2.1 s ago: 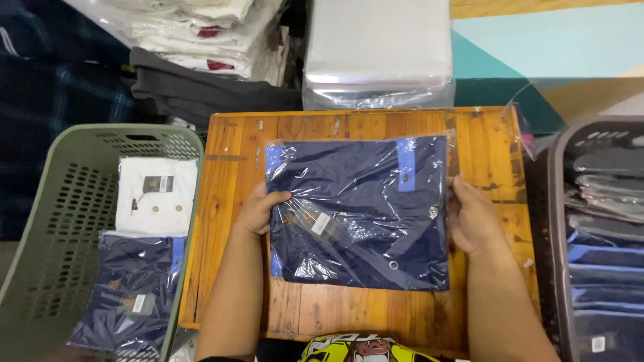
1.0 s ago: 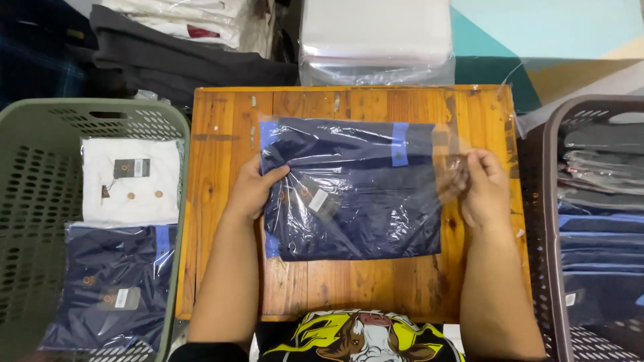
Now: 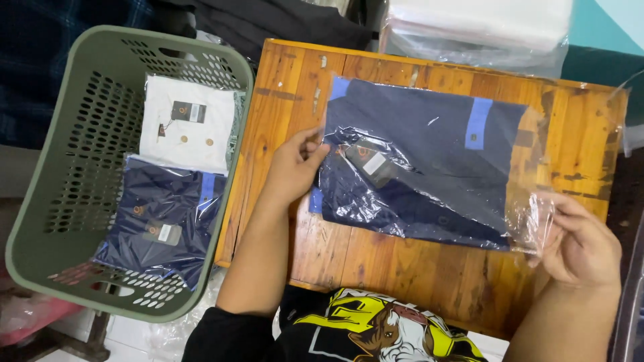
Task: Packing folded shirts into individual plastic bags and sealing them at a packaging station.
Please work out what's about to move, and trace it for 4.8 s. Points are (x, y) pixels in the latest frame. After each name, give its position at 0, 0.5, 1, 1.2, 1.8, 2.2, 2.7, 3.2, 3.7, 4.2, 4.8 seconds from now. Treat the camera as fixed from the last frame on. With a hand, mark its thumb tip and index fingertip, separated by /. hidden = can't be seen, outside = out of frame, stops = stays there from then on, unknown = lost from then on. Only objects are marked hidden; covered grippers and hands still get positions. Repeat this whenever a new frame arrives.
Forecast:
folded navy shirt with light blue trim: (419, 163) (414, 166) (415, 167) (440, 172) stops
clear plastic bag: (435, 166) (415, 165) (409, 163) (353, 153) (413, 215) (414, 197) (394, 188) (417, 193) (422, 184) (411, 182) (414, 183)
left hand: (327, 147)/(321, 127) (320, 144)/(323, 143) (319, 142)/(322, 139) (259, 124)/(255, 123) (391, 270)/(391, 270) (335, 290)/(341, 170) (309, 221)/(258, 138) (282, 201)/(290, 184) (336, 174)/(301, 109) (343, 182)/(340, 145) (338, 175)/(336, 138)
right hand: (556, 220)/(535, 194) (490, 181)/(508, 184) (499, 179)/(518, 178) (523, 183)/(540, 187) (395, 206)/(383, 158) (432, 193)/(434, 196) (466, 228)/(468, 229) (518, 325)/(525, 228) (529, 194)/(592, 163) (489, 197)/(502, 174) (485, 217)/(498, 175)

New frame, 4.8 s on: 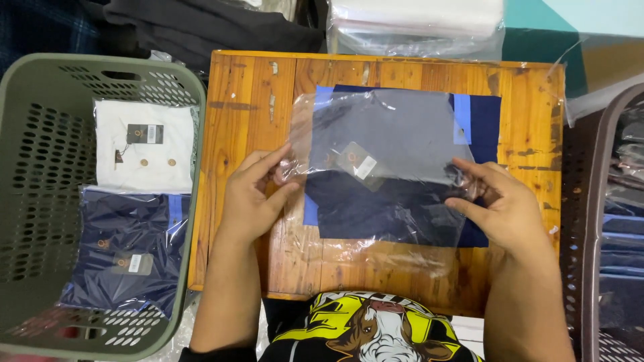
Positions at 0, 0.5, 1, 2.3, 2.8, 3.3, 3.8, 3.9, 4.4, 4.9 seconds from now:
clear plastic bag: (374, 181) (405, 201) (397, 189) (392, 181) stops
left hand: (297, 183)/(289, 146) (282, 182)/(287, 181) (309, 147)/(296, 124) (381, 184)/(379, 151) (381, 184)/(380, 150) (382, 184)/(381, 151) (383, 192)/(377, 151) (378, 190)/(372, 148) (389, 186)/(389, 153) (390, 186)/(390, 152)
right hand: (447, 205)/(454, 162) (531, 184)/(524, 182) (479, 159)/(522, 132) (382, 189)/(397, 146) (382, 187)/(396, 146) (384, 187)/(397, 146) (403, 193)/(423, 140) (434, 172)/(446, 140) (380, 197)/(405, 147) (381, 195)/(404, 147)

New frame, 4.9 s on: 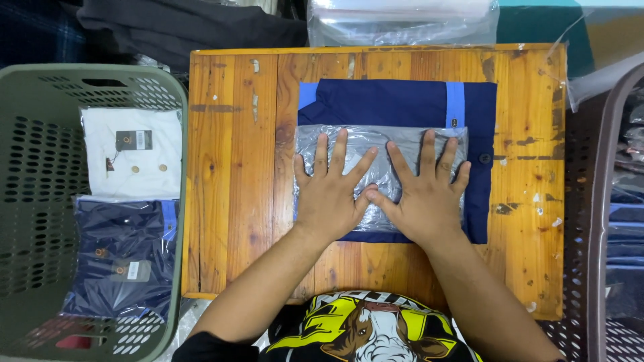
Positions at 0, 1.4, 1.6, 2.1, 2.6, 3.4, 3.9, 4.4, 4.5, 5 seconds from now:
clear plastic bag: (380, 179) (370, 169) (373, 163) (366, 171) (374, 144) (379, 149) (385, 148) (389, 151) (388, 151) (379, 142)
left hand: (376, 186)/(376, 150) (317, 183)/(320, 166) (299, 184)/(322, 163) (321, 178)/(321, 166) (321, 166)/(319, 172) (331, 183)/(331, 147) (337, 176)/(334, 150) (332, 157)/(336, 160) (332, 154)/(334, 160) (323, 150)/(324, 161)
right hand: (369, 195)/(391, 143) (408, 171)/(404, 166) (428, 168)/(412, 164) (424, 196)/(404, 173) (408, 172)/(413, 178) (429, 164)/(428, 167) (429, 159)/(431, 177) (431, 177)/(435, 174) (430, 172)/(434, 170) (371, 188)/(381, 145)

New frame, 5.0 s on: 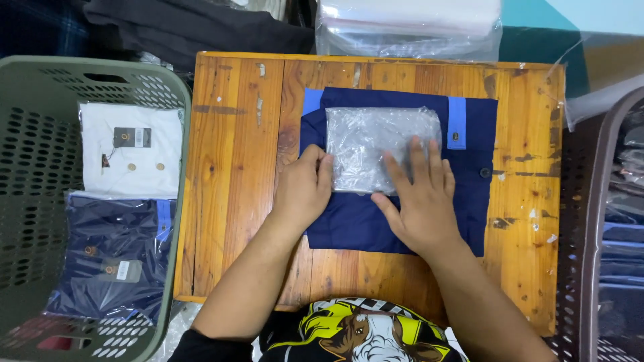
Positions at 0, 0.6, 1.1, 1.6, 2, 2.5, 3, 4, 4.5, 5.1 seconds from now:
clear plastic bag: (383, 151) (378, 152) (379, 153) (382, 154) (401, 142) (368, 167) (389, 188) (380, 211) (385, 208) (370, 194)
left hand: (328, 156)/(327, 167) (356, 170)/(350, 137) (362, 174)/(353, 134) (338, 188)/(354, 153) (356, 196)/(350, 175) (346, 180)/(337, 155) (356, 193)/(358, 171) (337, 192)/(343, 181) (322, 179)/(342, 181) (339, 192)/(347, 180)
right hand: (373, 196)/(386, 154) (365, 203)/(371, 162) (364, 203)/(372, 160) (405, 189)/(401, 177) (416, 180)/(417, 179) (397, 200)/(403, 191) (410, 195)/(408, 179) (411, 194)/(404, 181) (430, 194)/(420, 188) (400, 248)/(414, 185)

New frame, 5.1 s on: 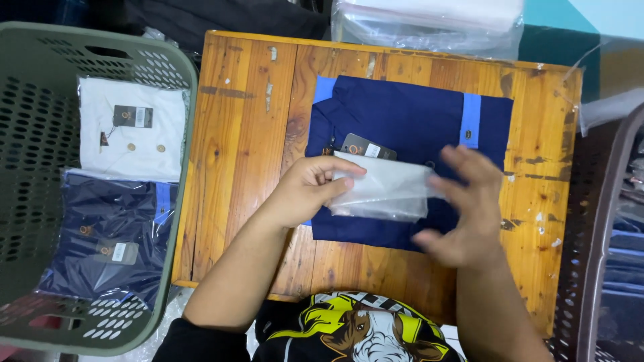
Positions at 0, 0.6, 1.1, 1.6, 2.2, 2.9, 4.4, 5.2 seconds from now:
folded navy shirt with light blue trim: (406, 166) (406, 166) (406, 166) (406, 166) (406, 166) (406, 166) (414, 184) (445, 183)
clear plastic bag: (380, 187) (372, 185) (343, 232) (264, 246) (179, 316) hidden hidden hidden
left hand: (348, 183)/(358, 171) (347, 246)/(348, 163) (325, 201)/(326, 187) (236, 300)/(232, 273) (184, 320)/(168, 312) (194, 301)/(178, 287) outside (353, 201)/(342, 180)
right hand: (412, 243)/(430, 180) (395, 197)/(388, 185) (364, 230)/(364, 203) (318, 234)/(319, 219) (203, 340)/(196, 325) (226, 304)/(204, 292) (413, 202)/(411, 176) (514, 131)/(543, 123)

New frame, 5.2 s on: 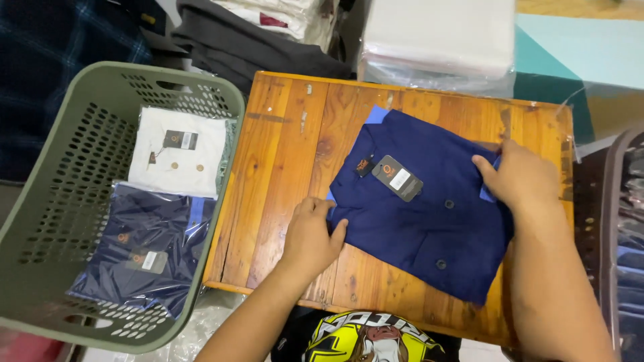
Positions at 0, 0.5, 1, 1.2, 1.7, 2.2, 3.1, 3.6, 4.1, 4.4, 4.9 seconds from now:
folded navy shirt with light blue trim: (425, 203) (407, 196) (385, 208) (386, 208) (386, 208) (385, 206) (385, 200) (386, 186) stops
left hand: (344, 220)/(333, 203) (323, 181)/(317, 163) (324, 159)/(303, 142) (323, 162)/(315, 153) (352, 205)/(373, 192) (335, 157)/(328, 153) (331, 138)/(332, 121) (327, 121)/(327, 116) (338, 130)/(338, 117) (337, 215)/(336, 200) (337, 199)/(339, 189)
right hand: (476, 156)/(501, 150) (461, 186)/(481, 192) (441, 179)/(459, 167) (436, 158)/(453, 140) (427, 170)/(437, 161) (422, 154)/(432, 150) (432, 143)/(443, 132) (436, 128)/(455, 126) (378, 200)/(384, 164) (355, 242)/(355, 192) (356, 253)/(358, 192)

